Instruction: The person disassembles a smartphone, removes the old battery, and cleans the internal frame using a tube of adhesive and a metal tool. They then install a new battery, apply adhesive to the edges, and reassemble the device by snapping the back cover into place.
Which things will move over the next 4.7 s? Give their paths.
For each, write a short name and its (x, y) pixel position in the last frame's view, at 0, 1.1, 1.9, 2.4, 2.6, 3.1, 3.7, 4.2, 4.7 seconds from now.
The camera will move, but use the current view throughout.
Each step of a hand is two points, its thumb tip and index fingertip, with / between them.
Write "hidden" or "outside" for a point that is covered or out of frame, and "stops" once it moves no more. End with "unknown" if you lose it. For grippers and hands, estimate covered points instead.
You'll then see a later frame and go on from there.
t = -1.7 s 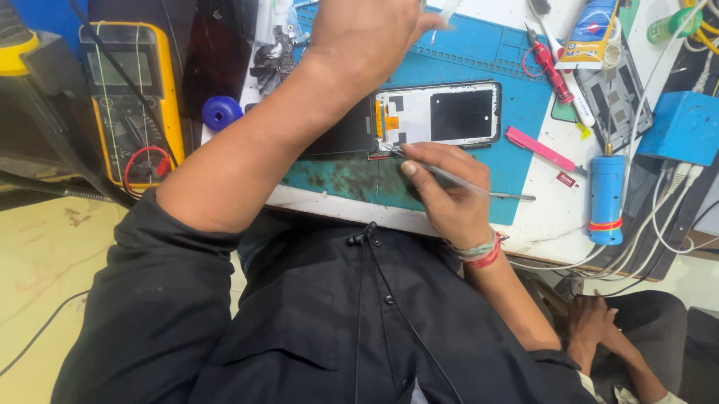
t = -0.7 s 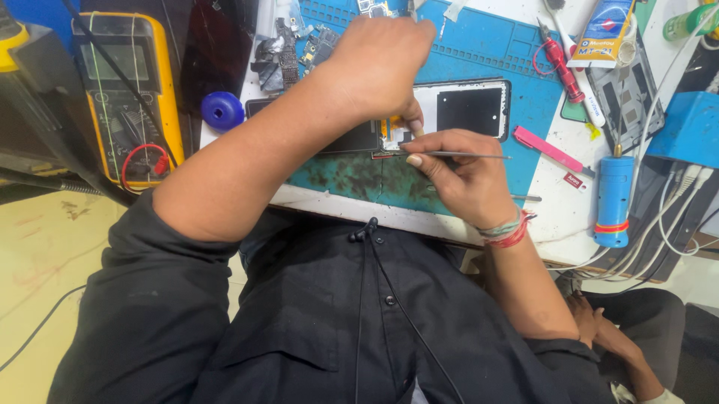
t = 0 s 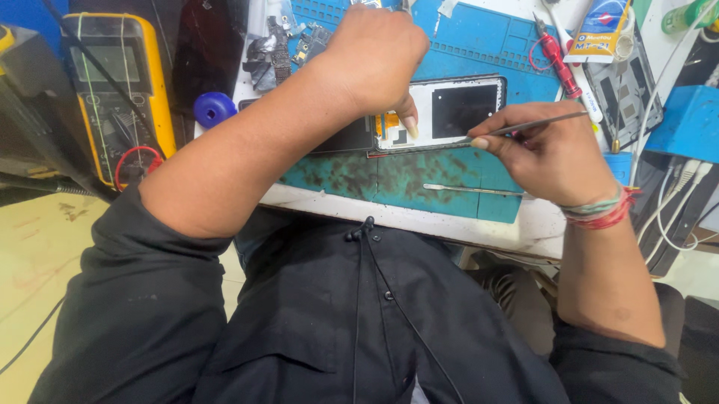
metal tweezers: (528, 125) (531, 122) (548, 125) (548, 127) (549, 128) (531, 129) (504, 132) (552, 134) (384, 173)
left hand: (405, 128)/(390, 74) (408, 125)/(391, 72) (408, 124)/(389, 71) (407, 125)/(389, 71) (408, 125)/(388, 72) (409, 124)/(391, 69) (410, 125)/(394, 70) (406, 124)/(388, 72) (403, 113)/(391, 69)
right hand: (475, 140)/(476, 131) (485, 137)/(480, 131) (500, 137)/(497, 130) (500, 138)/(498, 131) (501, 140)/(500, 132) (481, 142)/(476, 135) (468, 142)/(464, 136) (499, 143)/(490, 129) (414, 154)/(387, 137)

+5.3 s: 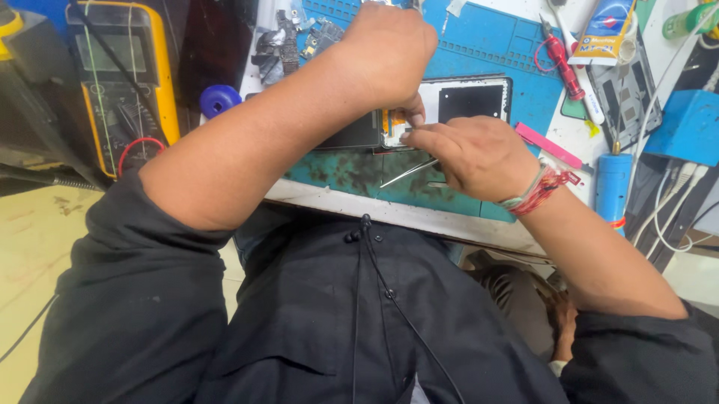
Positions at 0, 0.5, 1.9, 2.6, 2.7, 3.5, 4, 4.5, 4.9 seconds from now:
metal tweezers: (413, 172) (404, 174) (447, 176) (466, 175) (477, 174) (464, 199) (403, 194) (391, 208) (504, 184)
right hand: (447, 158)/(417, 139) (440, 161)/(411, 137) (477, 167)/(450, 144) (494, 164)/(471, 144) (506, 166)/(483, 145) (457, 172)/(475, 177) (420, 183)/(418, 153) (410, 193)/(401, 165) (496, 161)/(509, 153)

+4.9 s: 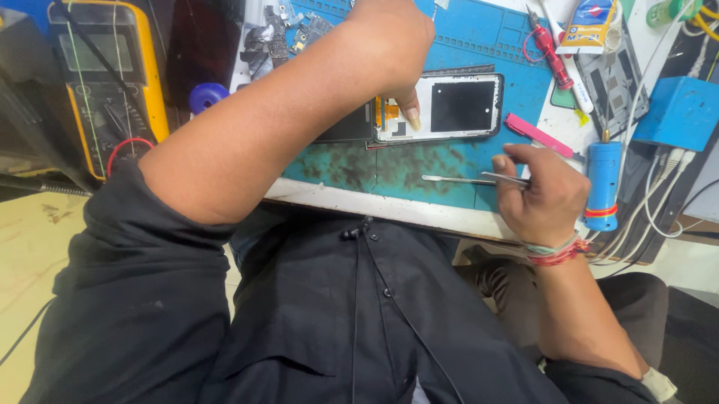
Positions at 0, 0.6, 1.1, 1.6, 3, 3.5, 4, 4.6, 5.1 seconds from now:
metal tweezers: (506, 180) (552, 150) (614, 111) stops
phone frame with white interior: (438, 108) (442, 108) (444, 109) (448, 105) (453, 98) (449, 99) (452, 98) (453, 99) (413, 107)
small crumpled cleaning cloth: hidden outside (484, 32) (383, 146) (509, 103) (467, 112) (410, 133) (531, 94) (387, 76)
left hand: (404, 120)/(391, 69) (413, 120)/(400, 63) (412, 122)/(396, 64) (409, 112)/(400, 63) (420, 117)/(396, 65) (420, 116)/(396, 61) (419, 115)/(391, 63) (463, 186)/(459, 142) (460, 213)/(470, 141)
right hand: (497, 156)/(510, 147) (516, 61)/(527, 44) (477, 42)/(484, 38) (402, 152)/(388, 136) (519, 117)/(524, 111) (476, 123)/(479, 118) (419, 150)/(421, 143) (537, 108)/(539, 96) (404, 91)/(398, 78)

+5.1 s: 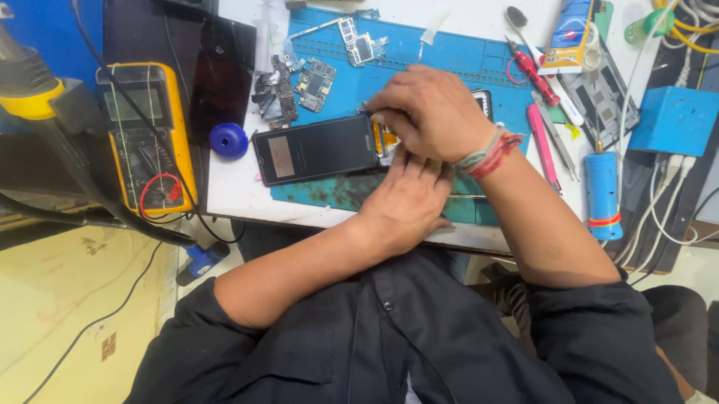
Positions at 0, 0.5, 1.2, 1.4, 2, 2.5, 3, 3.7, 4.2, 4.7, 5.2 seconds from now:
phone frame with white interior: (395, 135) (397, 138) (431, 128) (428, 132) (389, 142) (424, 131) (434, 128) stops
small crumpled cleaning cloth: (367, 110) (369, 108) (456, 88) (495, 86) (368, 111) (437, 103) (476, 84) (492, 116) (481, 98) (485, 109) (489, 108)
left hand: (448, 227)/(449, 161) (446, 223)/(442, 170) (447, 229)/(447, 163) (446, 230)/(445, 165) (443, 234)/(448, 166) (447, 232)/(445, 171) stops
right hand: (382, 121)/(376, 111) (381, 114)/(381, 108) (462, 92)/(475, 91) (503, 88)/(511, 88) (389, 125)/(385, 118) (440, 108)/(446, 103) (486, 94)/(486, 93) (500, 97)/(504, 93) (485, 101)/(491, 94) (487, 96)/(496, 102) (493, 101)/(503, 103)

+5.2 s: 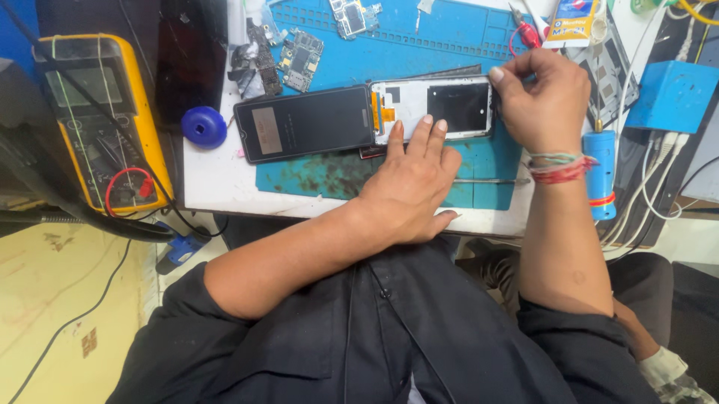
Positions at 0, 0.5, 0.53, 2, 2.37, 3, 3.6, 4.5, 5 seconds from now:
phone frame with white interior: (433, 109) (431, 107) (431, 107) (430, 107) (430, 107) (430, 107) (359, 111) (373, 121) (373, 93)
black phone display panel: (304, 123) (304, 123) (304, 123) (304, 123) (305, 122) (337, 148) (415, 96) (425, 118) (425, 118)
small crumpled cleaning cloth: (494, 81) (517, 124) (511, 131) (539, 165) (530, 142) (532, 147) (525, 148) (383, 114) (348, 90)
left hand: (450, 215)/(442, 154) (449, 214)/(440, 158) (449, 213)/(440, 158) (362, 173)/(337, 119) (280, 166)/(237, 95) (332, 181)/(242, 87) (510, 112)/(524, 2) (369, 168)/(343, 122) (355, 157)/(341, 107)
right hand: (500, 73)/(510, 75) (533, 86)/(532, 95) (524, 94)/(524, 104) (590, 132)/(562, 153) (557, 140)/(552, 139) (560, 145)/(554, 144) (550, 146)/(546, 143) (390, 121)/(399, 114) (352, 111)/(357, 112)

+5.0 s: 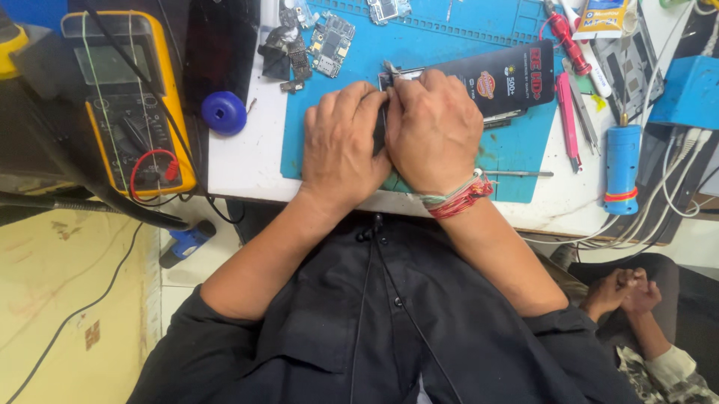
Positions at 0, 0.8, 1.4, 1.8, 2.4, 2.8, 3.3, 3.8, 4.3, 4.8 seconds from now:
phone frame with white interior: (409, 77) (410, 101) (411, 105) (407, 106) (405, 109) (404, 111) (400, 111) stops
small crumpled cleaning cloth: (391, 72) (397, 133) (645, 83) stops
pink utility knife: (567, 118) (567, 118) (567, 118) (567, 119) (485, 111) hidden hidden hidden (505, 119) (505, 109)
left hand: (390, 140)/(382, 89) (396, 144)/(383, 76) (417, 149)/(384, 74) (408, 149)/(389, 72) (405, 152)/(386, 74) (400, 153)/(382, 76) stops
right hand: (394, 93)/(399, 94) (407, 144)/(410, 142) (610, 153)/(623, 147) (567, 150)/(582, 139) (477, 124)/(488, 92) (426, 96)/(418, 82) (416, 96)/(408, 83) (415, 96)/(408, 86) (417, 100)/(400, 90) (418, 112)/(398, 103)

